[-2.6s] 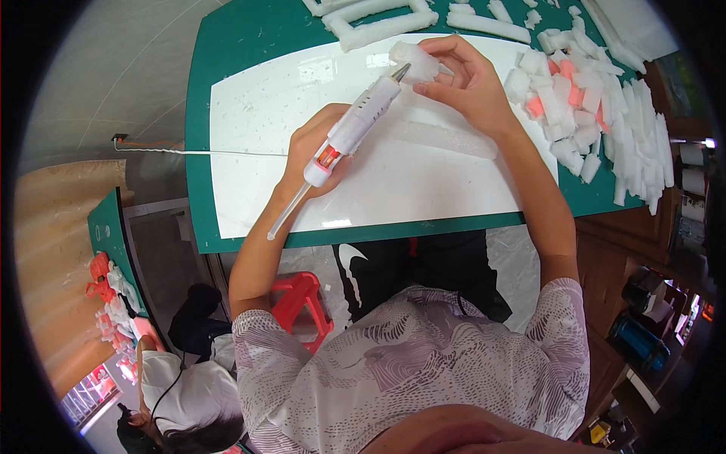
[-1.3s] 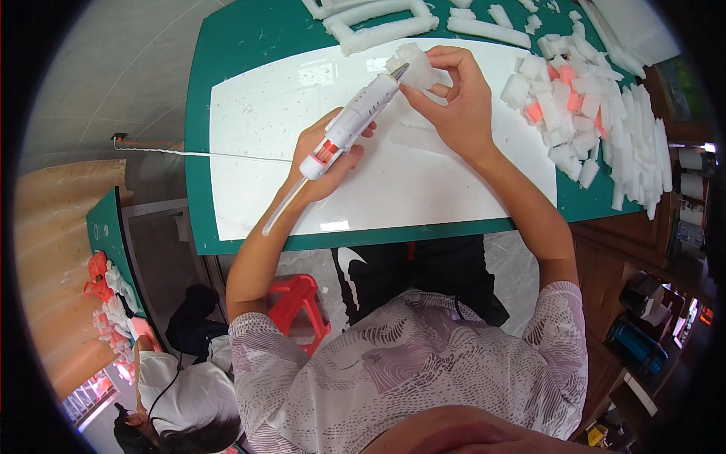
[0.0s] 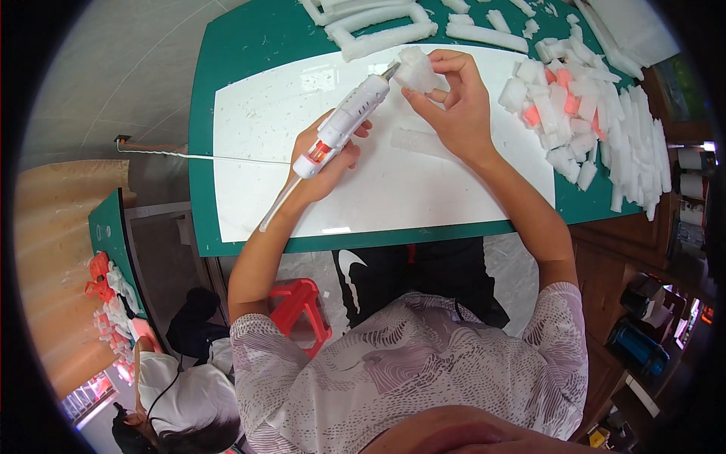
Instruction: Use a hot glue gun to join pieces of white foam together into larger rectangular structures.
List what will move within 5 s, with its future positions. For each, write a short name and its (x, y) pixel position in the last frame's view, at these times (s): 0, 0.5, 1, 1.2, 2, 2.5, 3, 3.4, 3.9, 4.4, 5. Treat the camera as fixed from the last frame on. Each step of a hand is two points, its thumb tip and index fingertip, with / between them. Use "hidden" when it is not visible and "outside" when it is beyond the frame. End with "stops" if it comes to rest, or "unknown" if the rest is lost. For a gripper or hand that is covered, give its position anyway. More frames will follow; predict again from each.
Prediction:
white hot glue gun: (343, 125) (339, 124) (345, 129) (345, 129) (314, 108) (312, 102) (314, 97) stops
short white foam block: (417, 69) (420, 69) (418, 69) (418, 69) (485, 48) (526, 116) (534, 138) (523, 161) (513, 171) (522, 167) (515, 166)
short white foam block: (403, 73) (403, 73) (402, 74) (402, 74) (471, 48) (517, 110) (521, 139) (510, 168) (500, 185) (490, 185) (490, 185)
left hand: (351, 153)/(361, 120) (349, 151)/(358, 121) (353, 153)/(362, 122) (353, 154)/(362, 122) (331, 138)/(338, 111) (330, 133)/(338, 108) stops
right hand: (404, 91)/(426, 64) (407, 94)/(428, 63) (405, 96)/(426, 62) (404, 96)/(424, 63) (483, 70)/(496, 30) (527, 128)/(523, 94) (541, 143)/(525, 123) (533, 162)/(520, 147) (521, 172)/(512, 165) (529, 169)/(519, 158) (523, 166)/(509, 154)

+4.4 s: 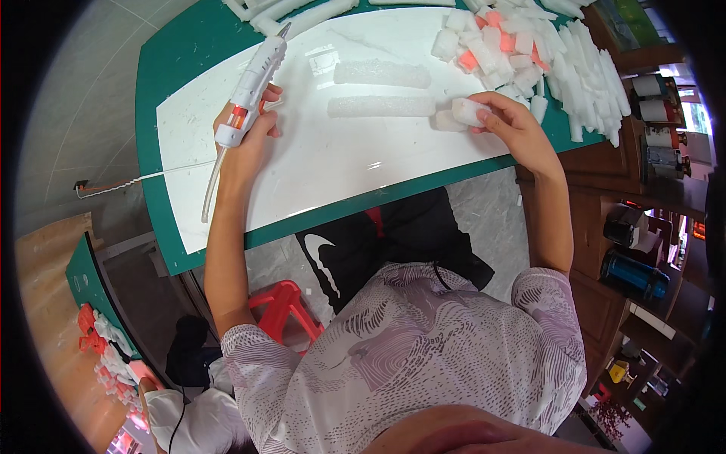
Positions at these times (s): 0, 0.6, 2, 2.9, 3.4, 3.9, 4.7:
short white foam block: (470, 112) (462, 112) (443, 96) (438, 100) (435, 101) stops
right hand: (477, 112)/(464, 104) (470, 110)/(454, 102) (436, 98)/(437, 86) (444, 111)/(427, 81) (435, 112)/(424, 83) stops

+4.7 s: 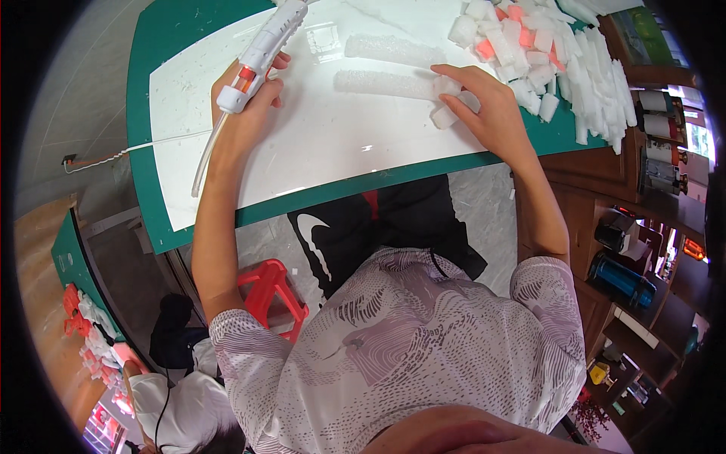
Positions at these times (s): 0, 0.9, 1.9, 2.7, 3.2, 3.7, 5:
white hot glue gun: (262, 53) (261, 57) (265, 58) (265, 55) (271, 54) (274, 45) (272, 32)
short white foam block: (447, 115) (447, 115) (447, 115) (446, 120) (466, 135) (396, 51) (366, 34)
left hand: (274, 80)/(281, 63) (274, 82)/(281, 63) (277, 85)/(284, 68) (276, 82)/(282, 67) (278, 83)/(284, 66) (277, 74)/(286, 59) (276, 63)/(281, 49)
right hand: (446, 96)/(437, 69) (446, 96)/(438, 69) (450, 97)/(441, 62) (461, 123)/(459, 103) (483, 137)/(473, 122) (410, 52)/(396, 24) (374, 19)/(372, 22)

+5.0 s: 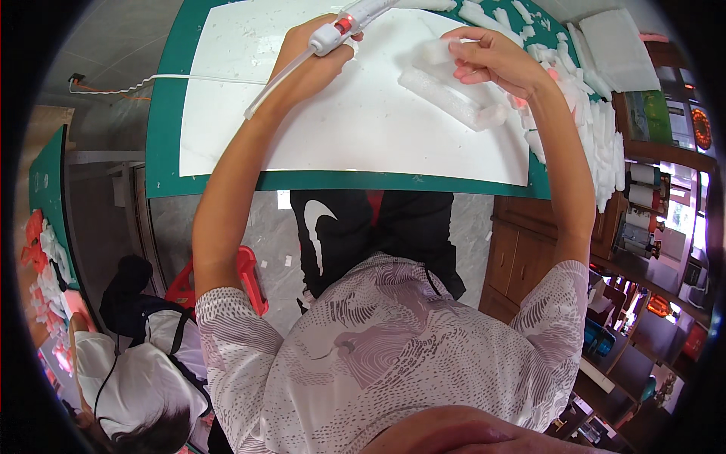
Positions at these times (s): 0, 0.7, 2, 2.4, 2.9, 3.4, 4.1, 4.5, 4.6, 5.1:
white hot glue gun: (354, 17) (354, 16) (356, 17) (354, 17) (352, 16) (343, 16) stops
short white foam block: (437, 53) (427, 61) (426, 63) (419, 59) (410, 58) (401, 60) stops
long white foam strip: (440, 98) (440, 98) (440, 98) (433, 91) (423, 86) (405, 80) hidden hidden hidden hidden
right hand: (448, 43)/(438, 44) (431, 63)/(438, 53) (434, 66)/(426, 47) (430, 62)/(424, 43) (416, 62)/(414, 44) (407, 64)/(403, 47) (398, 66)/(397, 46) (396, 66)/(401, 49) stops

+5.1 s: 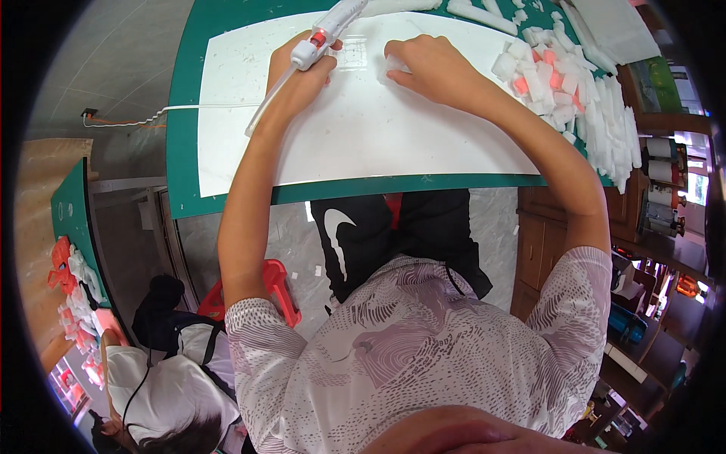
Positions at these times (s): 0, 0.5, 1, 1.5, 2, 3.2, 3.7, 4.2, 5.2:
white hot glue gun: (329, 30) (327, 29) (325, 30) (324, 28) (334, 28) (355, 26) stops
long white foam strip: hidden hidden hidden hidden hidden (433, 74) (462, 51) (479, 53) (492, 98)
left hand: (331, 58)/(337, 46) (332, 56)/(337, 46) (330, 56)/(336, 46) (329, 56)/(335, 45) (343, 52)/(343, 46) (381, 52)/(362, 50) (381, 54)/(362, 52) (378, 53)/(360, 53) (375, 49)/(360, 50)
right hand: (391, 72)/(394, 57) (392, 70)/(391, 55) (392, 71)/(390, 55) (391, 69)/(391, 52) (390, 73)/(395, 55) (444, 75)/(437, 56) (465, 49)/(459, 35) (485, 46)/(471, 25) (464, 110)/(473, 91)

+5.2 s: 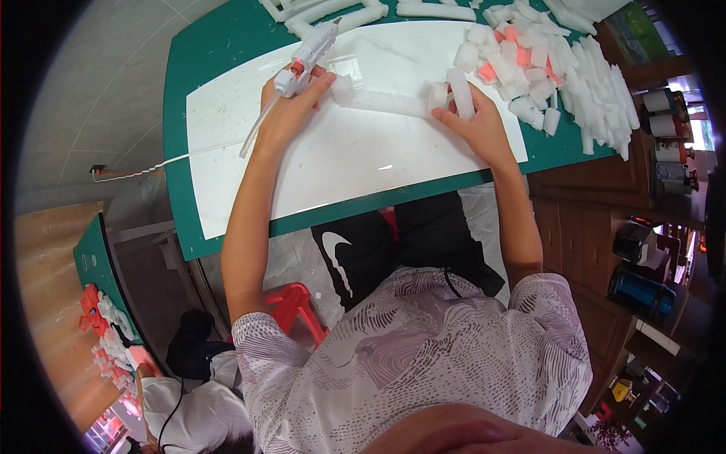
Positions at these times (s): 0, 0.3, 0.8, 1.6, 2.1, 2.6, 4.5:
white hot glue gun: (306, 59) (288, 60) (369, 134) (373, 146) stops
short white foam block: (437, 96) (436, 96) (421, 95) (409, 93) stops
short white foam block: (343, 86) (339, 85) (322, 91) (306, 97) stops
long white foam strip: (386, 102) (383, 102) (362, 102) (352, 107) stops
long white foam strip: (461, 93) (460, 93) (447, 92) (427, 94) stops
left hand: (332, 74)/(321, 77) (314, 72)/(307, 73) (350, 150)/(354, 125) (353, 155)/(351, 138) (346, 153)/(352, 139) (342, 160)/(351, 144) (340, 154)/(349, 142)
right hand: (434, 112)/(441, 91) (432, 112)/(441, 93) (416, 115)/(427, 93) (403, 117)/(413, 98) stops

